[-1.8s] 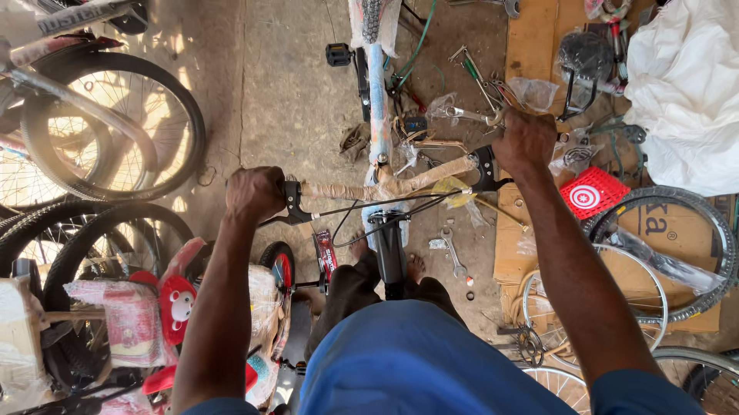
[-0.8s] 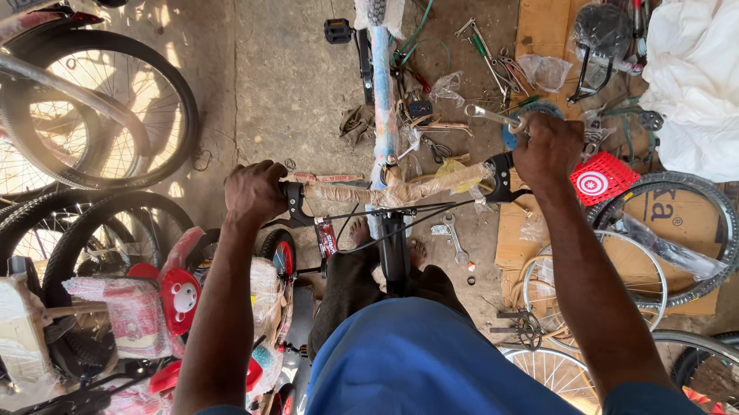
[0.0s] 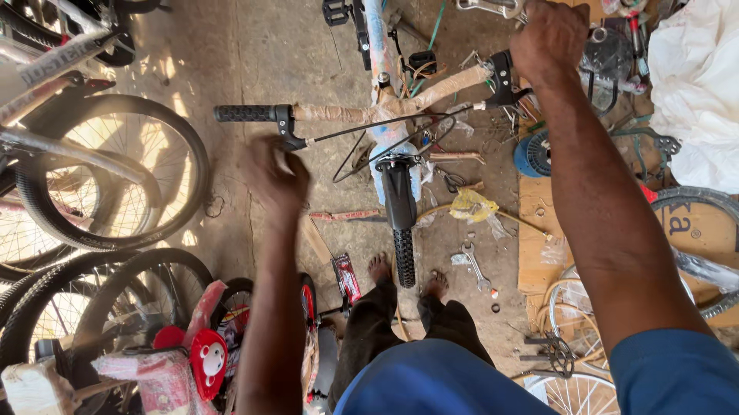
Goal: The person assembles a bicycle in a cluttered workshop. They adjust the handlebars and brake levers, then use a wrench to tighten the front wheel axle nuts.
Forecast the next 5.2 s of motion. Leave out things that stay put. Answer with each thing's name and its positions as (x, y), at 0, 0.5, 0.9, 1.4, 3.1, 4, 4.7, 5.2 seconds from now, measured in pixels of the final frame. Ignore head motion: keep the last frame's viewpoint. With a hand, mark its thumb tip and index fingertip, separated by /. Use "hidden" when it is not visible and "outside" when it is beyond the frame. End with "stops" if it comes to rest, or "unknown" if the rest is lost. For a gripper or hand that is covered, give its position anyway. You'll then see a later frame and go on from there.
light blue bicycle: (388, 118) (380, 111) (383, 93) (403, 89) hidden (398, 28) (385, 27) (383, 26)
bunch of small spanners: (494, 7) outside outside outside (420, 170) stops
large flat open-ended wrench: hidden hidden hidden hidden (406, 136) (419, 126) (404, 47) (409, 32)
left hand: (291, 155)/(292, 142) (392, 107)/(382, 102) (391, 71)/(378, 70) (411, 106)/(394, 76) unknown
right hand: (531, 31)/(530, 15) (510, 5)/outside outside outside (411, 143)/(414, 141) (428, 132)/(419, 134) (424, 50)/(423, 63) (425, 21)/(421, 29)

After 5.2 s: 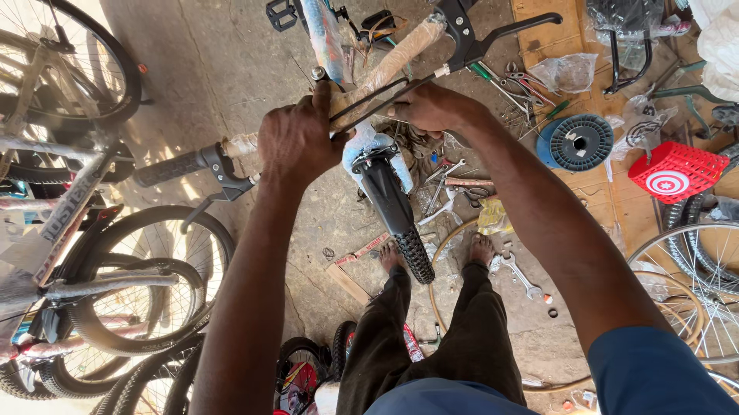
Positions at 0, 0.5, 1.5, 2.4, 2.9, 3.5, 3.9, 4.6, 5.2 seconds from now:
light blue bicycle: (350, 121) (345, 132) (369, 121) (348, 118) (357, 135) (366, 139) (351, 135) (339, 124) (369, 152)
large flat open-ended wrench: (381, 110) (388, 152) (397, 242) (505, 179) (472, 122) stops
left hand: (347, 137)/(319, 83) (324, 128)/(325, 78) (413, 114)/(358, 78) (355, 118)/(321, 74) (364, 238)/(338, 235) (403, 213)/(388, 221) (397, 218)/(378, 220) (402, 208)/(376, 206) (396, 211)/(382, 208)
right hand: (393, 114)/(393, 115) (371, 160)/(375, 163) (379, 232)/(380, 240) (511, 202)/(514, 189) (495, 234)/(493, 233) (443, 278)/(441, 276) (455, 286)/(453, 285) (462, 307)/(461, 307) (433, 282)/(431, 279)

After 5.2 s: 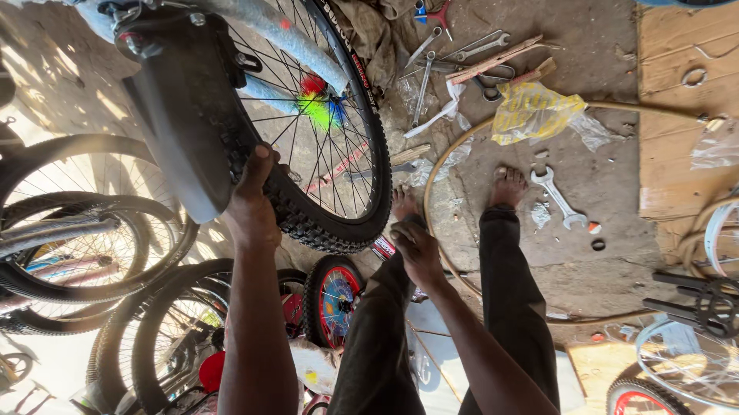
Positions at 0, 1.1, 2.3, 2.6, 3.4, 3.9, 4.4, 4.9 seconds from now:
light blue bicycle: (150, 17) outside (312, 97) (285, 72) (60, 4) (57, 12) (60, 14) (54, 9)
tan air hose: (629, 107) (629, 107) (636, 115) (664, 107) (381, 193) (349, 179) stops
yellow plastic bag: (535, 113) (535, 113) (535, 113) (519, 137) (502, 145) stops
left hand: (268, 150)/(251, 141) (322, 226)/(273, 211) (345, 80)/(315, 54) (335, 71)/(304, 49) (257, 159)/(250, 146) (241, 156)/(250, 140) stops
right hand: (397, 235)/(395, 231) (252, 51)/(263, 26) (639, 107)/(626, 126) (668, 103)/(684, 101) (361, 187)/(351, 170) (313, 172)/(313, 165) (309, 170)/(311, 164) (309, 177)/(308, 166)

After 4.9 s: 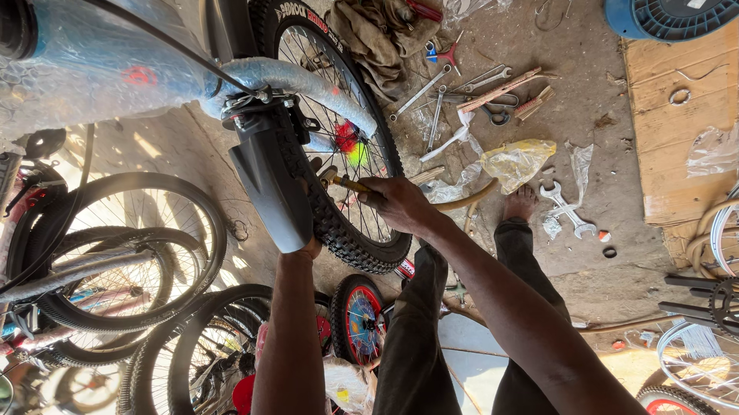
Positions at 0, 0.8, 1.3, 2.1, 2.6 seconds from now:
light blue bicycle: (173, 75) (177, 57) (190, 54) (202, 49) (212, 60)
tan air hose: (402, 201) (386, 213) (375, 222) (372, 225) (413, 196)
left hand: (303, 181)/(309, 168) (311, 173)/(309, 164) (306, 176)/(311, 160) (311, 174)/(318, 163) (323, 193)/(332, 200)
right hand: (360, 199)/(356, 190) (360, 195)/(356, 181) (359, 196)/(356, 180) (359, 195)/(357, 182) (398, 165)/(400, 169)

